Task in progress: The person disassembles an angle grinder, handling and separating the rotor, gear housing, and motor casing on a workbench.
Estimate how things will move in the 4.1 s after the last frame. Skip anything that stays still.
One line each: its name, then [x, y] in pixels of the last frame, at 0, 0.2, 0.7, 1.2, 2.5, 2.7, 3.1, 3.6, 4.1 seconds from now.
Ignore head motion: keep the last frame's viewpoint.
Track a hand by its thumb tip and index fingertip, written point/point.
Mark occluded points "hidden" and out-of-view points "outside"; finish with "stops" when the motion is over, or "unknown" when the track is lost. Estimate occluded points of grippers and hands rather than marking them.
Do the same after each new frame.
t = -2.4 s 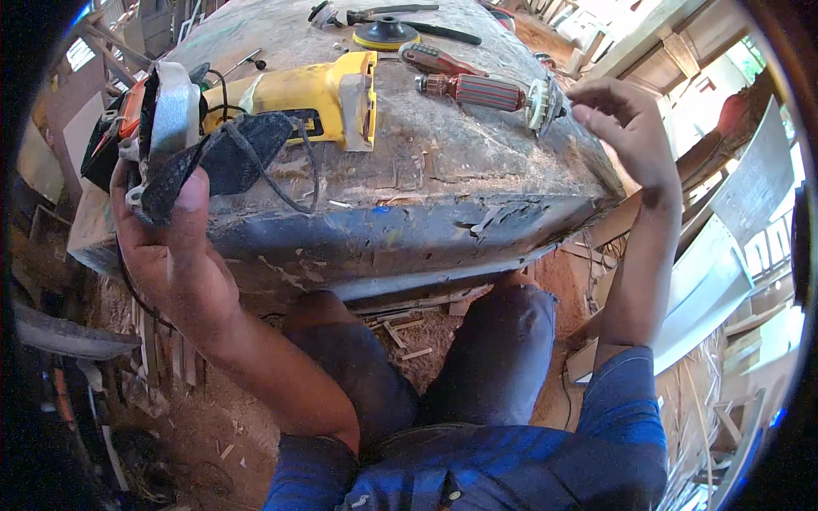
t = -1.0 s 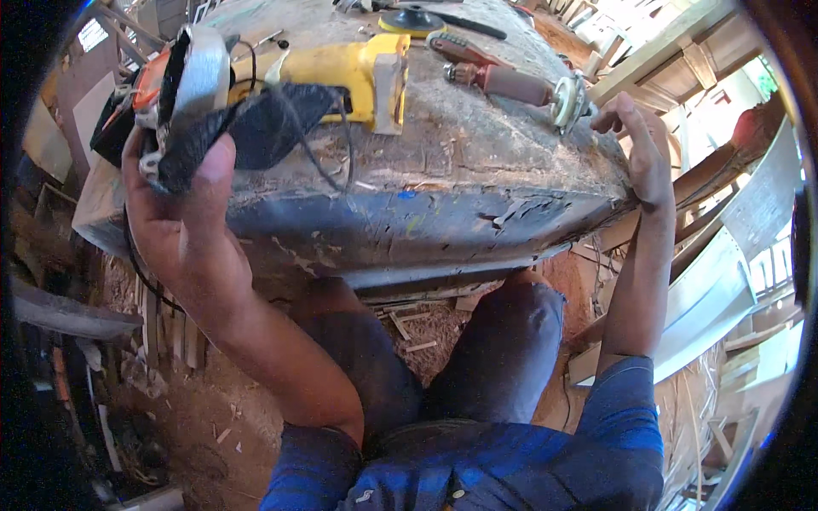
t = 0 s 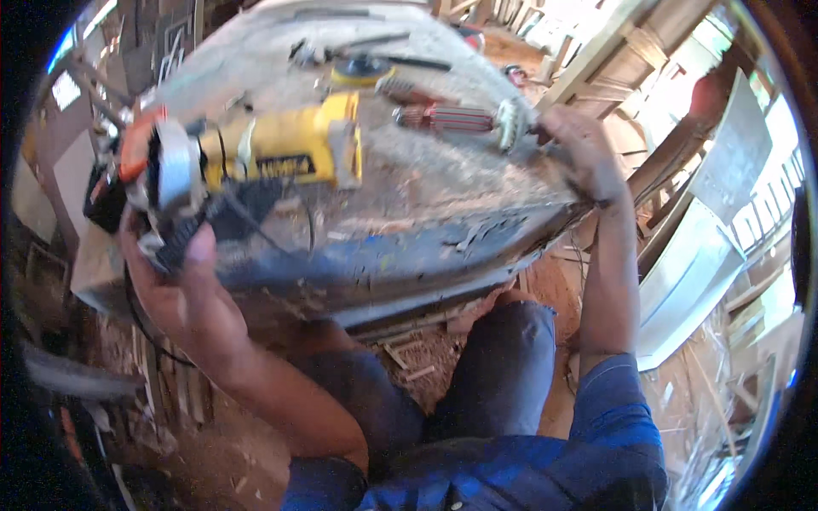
silver gear housing with black wrap: [176, 181] [199, 187] [201, 197] [239, 186] [376, 264] [375, 260] [377, 262] [384, 257] [384, 257]
reddish motor rotor with fan: [463, 120] [460, 129] [443, 124] [433, 120] [459, 125] stops
left hand: [193, 231]/[148, 192] [219, 229]/[162, 188] [212, 230]/[166, 200] [254, 220]/[197, 175] [365, 316]/[333, 224] [364, 315]/[334, 222] [369, 315]/[336, 224] [369, 305]/[339, 217] [373, 314]/[340, 222]
right hand: [545, 121]/[536, 131] [538, 136]/[534, 127] [520, 143]/[518, 119] [510, 142]/[506, 120] [526, 153]/[522, 123] [523, 147]/[523, 123] [523, 146]/[526, 123] [521, 146]/[522, 127] [544, 113]/[544, 162]

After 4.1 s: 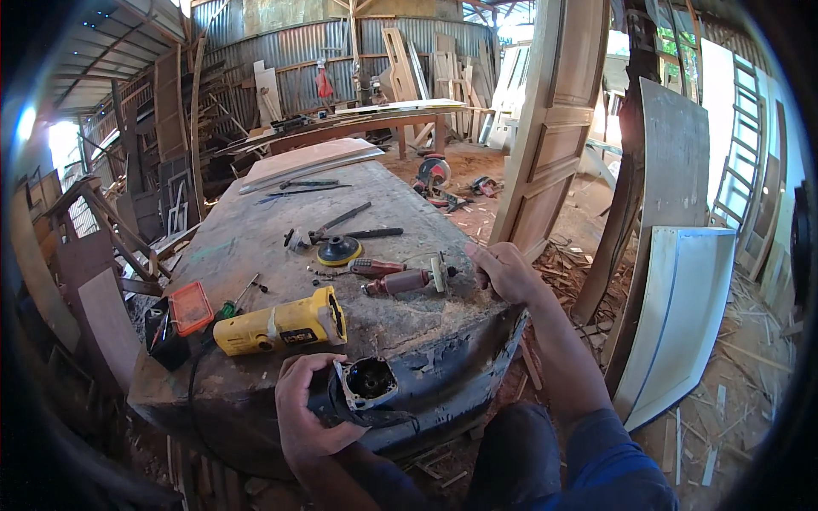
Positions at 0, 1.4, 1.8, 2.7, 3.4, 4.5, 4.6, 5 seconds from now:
silver gear housing with black wrap: [367, 382] [325, 357] [316, 356] [312, 353] [318, 353] [321, 351] [318, 352] [312, 352]
left hand: [367, 418]/[335, 365] [341, 380]/[277, 341] [339, 380]/[273, 340] [344, 376]/[268, 334] [350, 377]/[271, 334] [349, 373]/[280, 335] [345, 370]/[277, 335] [340, 366]/[273, 334]
right hand: [468, 247]/[484, 282] [483, 248]/[488, 260] [475, 266]/[478, 264] [467, 288]/[460, 262] [466, 282]/[467, 264] [468, 282]/[468, 266] [466, 283]/[467, 267] [451, 284]/[448, 268]

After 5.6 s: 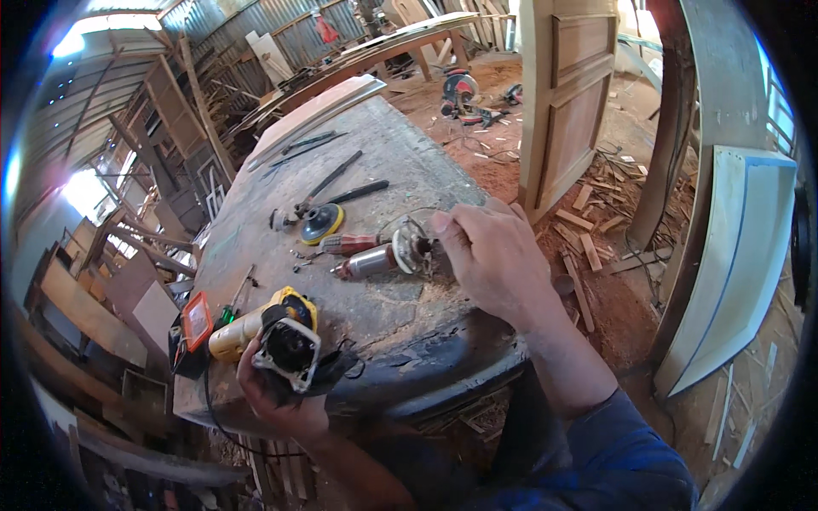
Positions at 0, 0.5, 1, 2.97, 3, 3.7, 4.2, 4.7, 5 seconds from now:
silver gear housing with black wrap: [289, 351] [315, 359] [307, 360] [293, 361] stops
left hand: [318, 363]/[249, 344] [337, 375]/[264, 353] [331, 375]/[259, 359] [307, 369]/[251, 373] [306, 369]/[251, 373] [319, 371]/[246, 361] [329, 378]/[253, 350] [327, 378]/[251, 353] [322, 385]/[252, 351]
right hand: [437, 221]/[455, 233] [446, 224]/[471, 228] [451, 222]/[480, 226] stops

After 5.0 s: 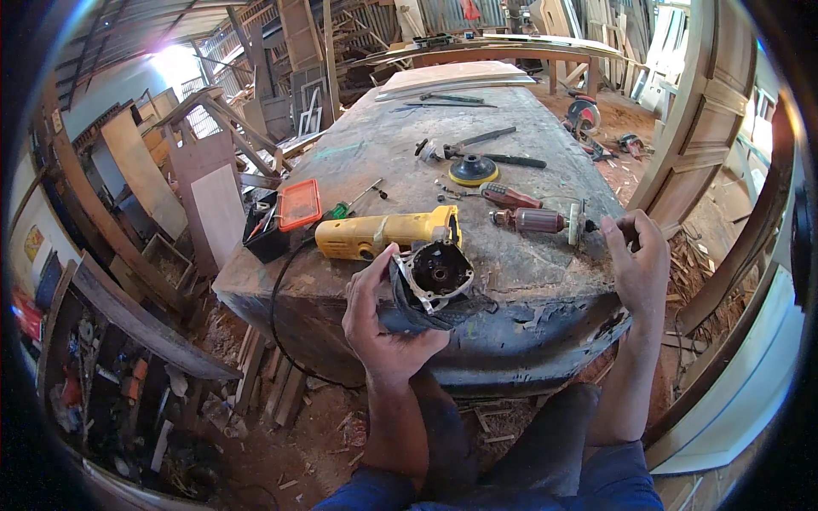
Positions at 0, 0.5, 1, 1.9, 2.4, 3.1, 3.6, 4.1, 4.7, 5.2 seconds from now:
silver gear housing with black wrap: [436, 275] [433, 281] [449, 283] [444, 276] [437, 275] [396, 273] [315, 306] [351, 286] [450, 298] [457, 298]
left hand: [453, 312]/[386, 251] [445, 313]/[384, 249] [462, 316]/[396, 254] [454, 304]/[392, 261] [449, 305]/[380, 258] [433, 305]/[359, 248] [300, 324]/[317, 273] [366, 326]/[323, 259] [460, 326]/[398, 268] [464, 323]/[411, 264]
right hand: [607, 220]/[618, 233] [606, 220]/[619, 233] [607, 220]/[619, 235] [607, 221]/[619, 234] [607, 220]/[620, 234] [702, 326]/[661, 309] unknown

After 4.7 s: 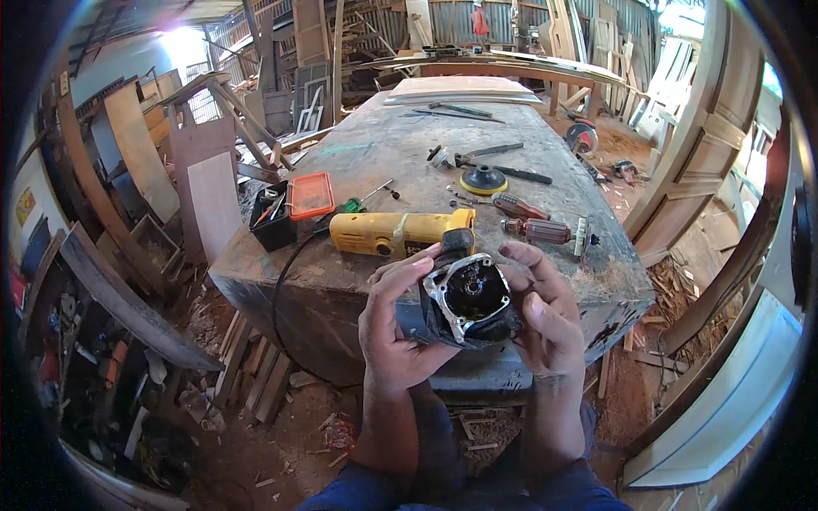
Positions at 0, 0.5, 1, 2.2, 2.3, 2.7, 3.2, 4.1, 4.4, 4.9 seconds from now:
silver gear housing with black wrap: [469, 295] [474, 296] [475, 294] [438, 287] [437, 287] [424, 290] [438, 304] [377, 247] stops
left hand: [474, 323]/[422, 263] [476, 322]/[432, 260] [483, 326]/[429, 260] [458, 316]/[389, 255] [459, 316]/[389, 254] [447, 321]/[377, 255] [450, 337]/[399, 269] [393, 270]/[335, 243] [402, 272]/[338, 245] [400, 267]/[341, 242]
right hand: [532, 299]/[505, 246] [519, 293]/[504, 241] [520, 290]/[502, 239] [483, 290]/[475, 242] [483, 289]/[475, 241] [466, 298]/[459, 259] [478, 311]/[453, 280] [452, 167]/[470, 148] [443, 173]/[463, 156] [442, 171]/[450, 146]

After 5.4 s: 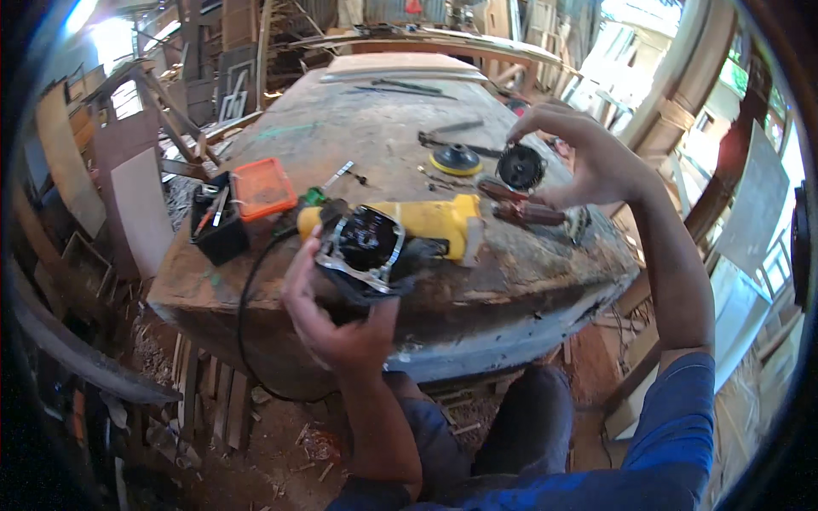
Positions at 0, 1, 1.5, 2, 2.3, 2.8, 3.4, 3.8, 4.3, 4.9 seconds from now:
silver gear housing with black wrap: [364, 245] [346, 243] [338, 250] [335, 248] [338, 248] [343, 248] stops
bevel gear and spindle assembly: [520, 167] [535, 241] stops
left hand: [385, 275]/[311, 248] [361, 283]/[296, 241] [360, 282]/[297, 243] [366, 280]/[290, 245] unknown
right hand: [539, 193]/[515, 138] [580, 239]/[578, 215] [601, 217]/[602, 209] [602, 217]/[602, 207] [606, 218]/[606, 209] [600, 247]/[600, 233] [602, 251]/[599, 238] stops

